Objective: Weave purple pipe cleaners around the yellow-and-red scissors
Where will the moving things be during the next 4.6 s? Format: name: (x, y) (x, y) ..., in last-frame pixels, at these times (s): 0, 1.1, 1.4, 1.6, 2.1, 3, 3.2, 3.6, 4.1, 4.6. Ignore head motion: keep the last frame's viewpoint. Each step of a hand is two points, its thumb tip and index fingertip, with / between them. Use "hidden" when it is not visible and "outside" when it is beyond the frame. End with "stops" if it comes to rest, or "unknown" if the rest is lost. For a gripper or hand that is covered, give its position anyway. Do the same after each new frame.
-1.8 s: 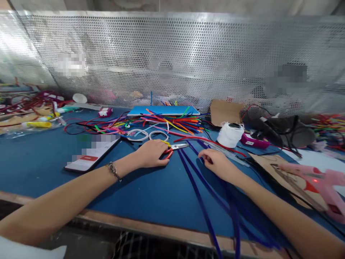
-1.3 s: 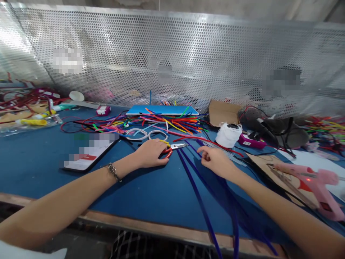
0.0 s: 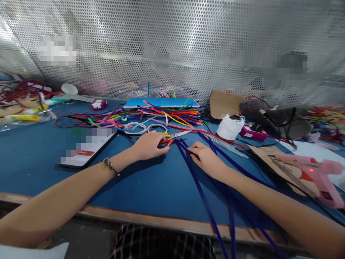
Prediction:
yellow-and-red scissors: (169, 138) (158, 133) (145, 133) stops
bunch of purple pipe cleaners: (210, 184) (214, 182) (213, 176) (207, 167) (195, 158) (210, 159) (210, 159) (202, 160) (203, 163) (182, 164)
single purple pipe cleaner: hidden hidden hidden hidden (217, 159) (217, 159) (217, 159) (217, 159) (221, 171) (233, 176)
left hand: (169, 147)/(161, 146) (158, 140)/(157, 134) (167, 137)/(166, 134) (180, 127)/(179, 128) (193, 109)/(186, 120) (205, 125)/(197, 131) (205, 125)/(201, 131) (203, 114)/(203, 123) (197, 106)/(200, 115) (193, 109)/(192, 115)
right hand: (192, 155)/(184, 154) (191, 155)/(183, 152) (189, 147)/(183, 142) (190, 130)/(189, 124) (196, 111)/(198, 107) (191, 108)/(197, 117) (190, 109)/(199, 117) (201, 111)/(208, 122) (212, 137)/(221, 144) (202, 115)/(208, 123)

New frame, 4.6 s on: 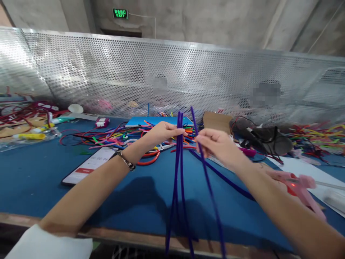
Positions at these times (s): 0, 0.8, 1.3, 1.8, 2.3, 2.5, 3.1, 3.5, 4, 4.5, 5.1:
bunch of purple pipe cleaners: (178, 180) (189, 192) (189, 197) (186, 199) (187, 197) (190, 193) (190, 188) (190, 185) (187, 184) (189, 179) (193, 187)
single purple pipe cleaner: (222, 177) hidden hidden (225, 179) (212, 177) (205, 180) (200, 180) (200, 183) (201, 153) (202, 174) hidden
left hand: (186, 132)/(186, 137) (191, 154)/(192, 154) (192, 159)/(188, 163) (183, 156)/(183, 159) (181, 150)/(180, 154) (180, 145)/(178, 149) (177, 144)/(175, 149) (178, 143)/(175, 149) (174, 141)/(171, 148) (177, 138)/(173, 142) (181, 145)/(177, 146)
right hand: (193, 139)/(198, 144) (188, 144)/(188, 145) (182, 144)/(176, 153) (201, 162)/(204, 164) (190, 153)/(192, 157) (186, 152)/(188, 155) (179, 149)/(180, 152) (176, 152)/(176, 153) (193, 130)/(195, 132) (186, 136)/(193, 139) (178, 150)/(179, 157)

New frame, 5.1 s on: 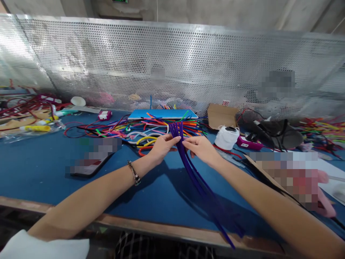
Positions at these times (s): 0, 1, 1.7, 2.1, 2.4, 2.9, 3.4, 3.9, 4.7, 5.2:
bunch of purple pipe cleaners: (197, 180) (199, 192) (205, 204) (203, 194) (208, 199) (206, 199) (210, 195) (216, 193) (205, 196) (208, 198)
left hand: (186, 137)/(181, 139) (190, 148)/(184, 150) (192, 148)/(190, 154) (189, 143)/(187, 148) (192, 147)/(190, 151) (188, 148)/(185, 150) (175, 167)/(182, 156) (175, 169)/(182, 154) unknown
right hand: (182, 143)/(183, 149) (178, 152)/(179, 160) (179, 163)/(179, 170) (198, 160)/(187, 153) (192, 169)/(183, 167) (189, 168)/(183, 167) (186, 166)/(179, 163) (194, 173)/(181, 167) (224, 209)/(207, 207) (267, 252)/(240, 240)

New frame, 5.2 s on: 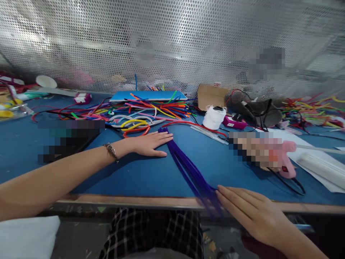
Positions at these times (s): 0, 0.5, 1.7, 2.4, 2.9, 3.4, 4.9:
bunch of purple pipe cleaners: (191, 171) (190, 176) (197, 170) (194, 166) (193, 163) (193, 162) (197, 154)
right hand: (237, 209)/(217, 202) (220, 199)/(224, 210) unknown

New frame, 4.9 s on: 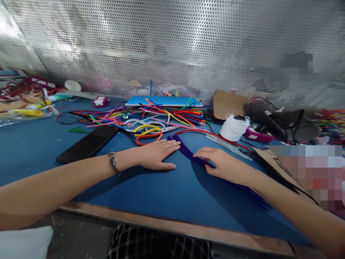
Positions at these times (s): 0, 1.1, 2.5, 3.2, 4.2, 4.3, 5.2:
bunch of purple pipe cleaners: (216, 170) (218, 177) hidden (212, 173) stops
right hand: (207, 165)/(190, 160) (236, 202)/(214, 184) (336, 256)/outside (214, 173)/(211, 172) (226, 189)/(222, 194) (225, 188)/(220, 195) (227, 182)/(215, 178)

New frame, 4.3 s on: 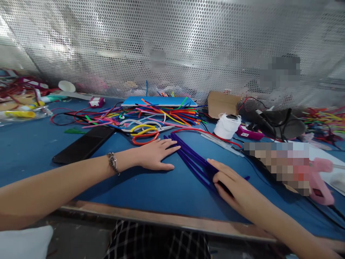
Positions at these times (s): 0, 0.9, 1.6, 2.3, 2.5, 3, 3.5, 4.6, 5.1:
bunch of purple pipe cleaners: (203, 169) (204, 169) (206, 168) (207, 170) (208, 170) (210, 173) (212, 174) (215, 179) (215, 179)
right hand: (217, 181)/(213, 188) (219, 176)/(208, 173) (231, 182)/(224, 184) (235, 185)/(226, 188) (236, 185)/(227, 187) (229, 169)/(221, 169) (237, 178)/(230, 176) (244, 192)/(233, 190) (252, 206)/(240, 201)

